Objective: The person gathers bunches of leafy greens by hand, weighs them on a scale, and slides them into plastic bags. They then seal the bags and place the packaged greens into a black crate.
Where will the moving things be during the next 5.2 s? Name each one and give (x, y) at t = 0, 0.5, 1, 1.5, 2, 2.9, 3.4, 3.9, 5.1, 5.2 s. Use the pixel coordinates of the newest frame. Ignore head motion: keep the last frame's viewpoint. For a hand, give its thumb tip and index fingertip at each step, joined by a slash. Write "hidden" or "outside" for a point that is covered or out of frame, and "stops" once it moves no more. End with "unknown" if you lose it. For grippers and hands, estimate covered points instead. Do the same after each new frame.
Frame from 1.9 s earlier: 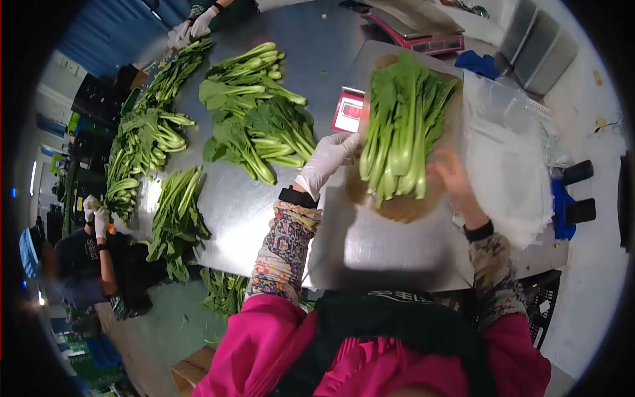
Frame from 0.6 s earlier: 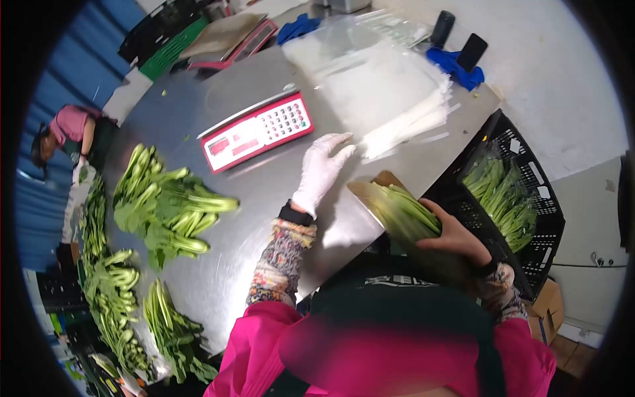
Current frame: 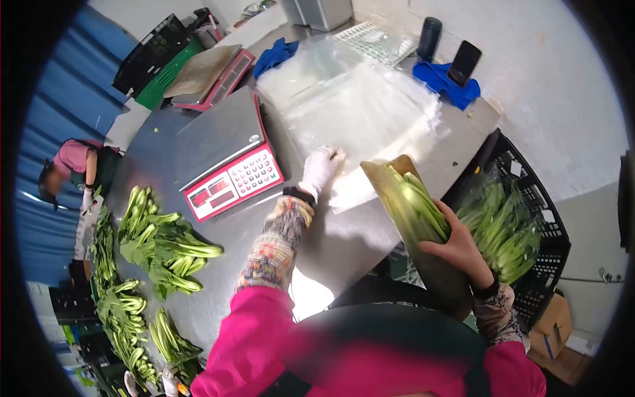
bunch of leafy greens: (422, 210) (402, 208) (374, 203) (316, 255) (272, 256) (248, 210) (265, 280) (287, 287) stops
flexible brown sheet: (422, 238) (402, 233) (365, 223) (319, 277) (271, 311) hidden (218, 153) hidden (248, 174) (248, 174)
clear plastic bag: (357, 119) (348, 128) (366, 209) (338, 256) (303, 250) (252, 189) (298, 283) (322, 290) (322, 293) (316, 294)
left hand: (343, 151)/(339, 149) (336, 158)/(334, 156) (410, 310)/(412, 295) (300, 285)/(326, 266) (222, 295)/(256, 273) (195, 241)/(192, 219) (288, 339)/(279, 320) (348, 347)/(359, 350) (311, 354)/(306, 345) (310, 352)/(310, 346)
right hand: (423, 248)/(434, 203) (406, 236)/(413, 194) (376, 240)/(390, 195) (314, 266)/(315, 242) (291, 337)/(256, 325) unknown

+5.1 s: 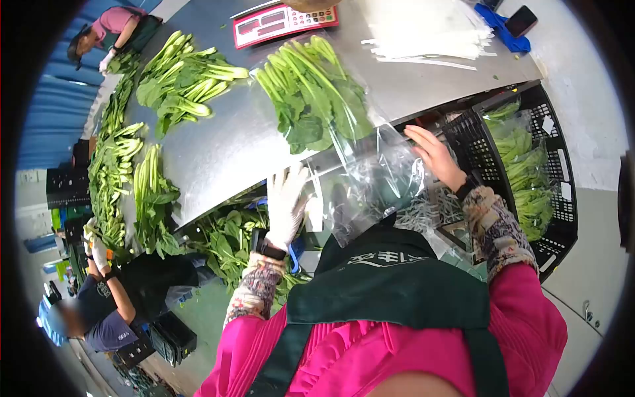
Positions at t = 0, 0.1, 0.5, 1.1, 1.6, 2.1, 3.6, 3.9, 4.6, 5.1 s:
bunch of leafy greens: (313, 94) (311, 93) (268, 27) (302, 34) (317, 90) (318, 89) (324, 84) (333, 82) (573, 149) (523, 166)
clear plastic bag: (339, 134) (331, 133) (262, 18) (289, 5) (298, 91) (304, 86) (319, 84) (333, 84) (578, 149) (524, 165)
left hand: (305, 196)/(306, 172) (305, 191)/(310, 177) (145, 92)/(152, 81) (183, 37)/(198, 40) (271, 130)/(280, 137) (295, 92)/(274, 72) (311, 109)/(302, 83) (312, 115)/(305, 88) (325, 92)/(338, 91) (352, 115)/(359, 116)
right hand: (417, 150)/(410, 135) (406, 145)/(398, 136) outside outside (405, 105)/(403, 116) (402, 109)/(402, 117) (395, 87)/(401, 82) (390, 93)/(396, 75) (571, 159)/(578, 153) (550, 201)/(553, 199)

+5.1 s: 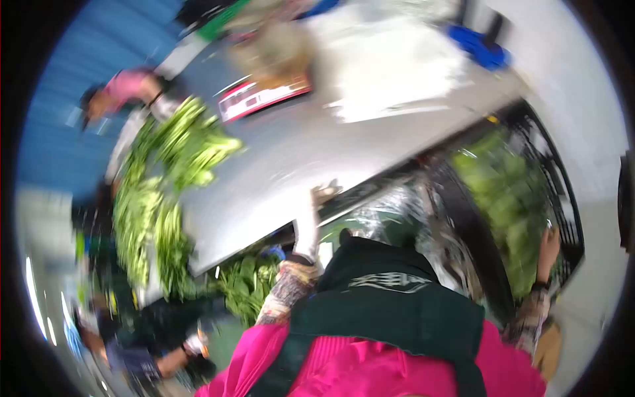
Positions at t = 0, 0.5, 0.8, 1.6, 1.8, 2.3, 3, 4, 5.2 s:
flexible brown sheet: (273, 52) (273, 52) (273, 52) (273, 52) (273, 52) (273, 52) (273, 52) (249, 151) (416, 178)
bunch of leafy greens: (201, 154) (201, 154) (202, 155) (192, 169) (191, 170) (192, 186) (262, 53) (248, 129) (409, 137)
left hand: (311, 190)/(323, 185) (199, 189)/(197, 198) (206, 170)/(191, 182) (205, 169)/(204, 173) (202, 168)/(203, 172) (212, 187)/(210, 185) (258, 49)/(237, 60) (210, 151)/(216, 142) (347, 88)/(345, 77)
right hand: (546, 228)/(551, 224) (512, 233)/(515, 232) (323, 164)/(323, 148) (190, 138)/(190, 123) (194, 148)/(197, 131) (199, 181)/(204, 167) (261, 44)/(274, 37) (236, 170)/(241, 166) (397, 201)/(431, 159)

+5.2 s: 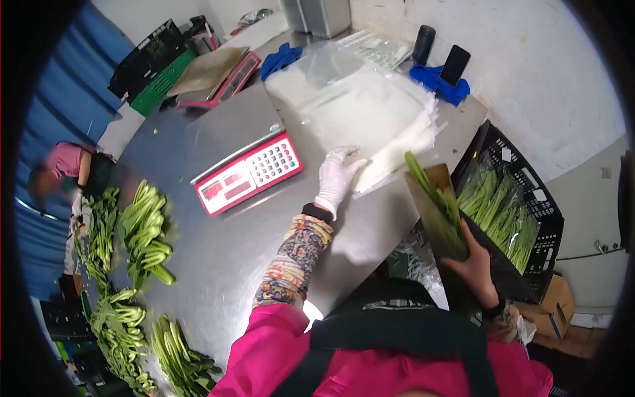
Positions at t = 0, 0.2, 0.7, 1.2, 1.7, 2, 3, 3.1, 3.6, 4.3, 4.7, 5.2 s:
flexible brown sheet: (442, 233) (450, 224) (429, 194) (377, 177) (310, 263) (276, 279) (151, 391) (153, 381) (133, 314) (210, 170) (251, 197) (251, 197)
bunch of leafy greens: (439, 203) (444, 204) (407, 176) (358, 164) (309, 217) (285, 236) (192, 234) (195, 226) (240, 266) (233, 254) stops
clear plastic bag: (362, 114) (365, 114) (365, 107) (362, 156) (290, 226) (260, 252) (185, 289) (186, 287) (196, 271) (250, 284) (267, 280) (271, 293)
left hand: (362, 163)/(355, 150) (363, 150)/(360, 146) (375, 139)/(371, 138) (320, 232)/(308, 231) (292, 278)/(259, 255) (257, 294)/(224, 280) (272, 333)/(211, 324) (237, 372)/(238, 333) (193, 326)/(140, 292) (267, 339)/(256, 326) (319, 319)/(330, 318) (318, 333)/(328, 336)
right hand: (445, 262)/(465, 219) (456, 261)/(473, 218) (434, 221)/(444, 179) (390, 204)/(393, 163) (347, 285)/(327, 235) (317, 300)/(297, 255) (187, 355)/(132, 338) (187, 336)/(138, 322) unknown

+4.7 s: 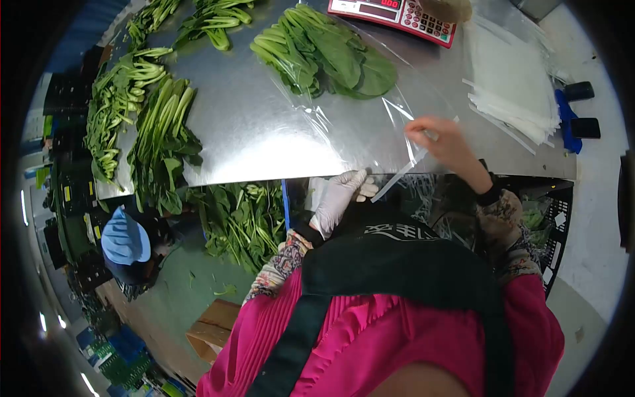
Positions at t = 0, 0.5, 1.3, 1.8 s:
bunch of leafy greens: (322, 55) (322, 55) (316, 74) (333, 91)
clear plastic bag: (347, 94) (356, 101) (323, 88) (321, 101)
left hand: (364, 171)/(372, 180) (352, 182)/(356, 194) (297, 171)/(298, 158) (279, 158)/(290, 160)
right hand: (412, 135)/(409, 130) (402, 217)/(405, 209) (404, 118)/(398, 113) (394, 113)/(397, 130)

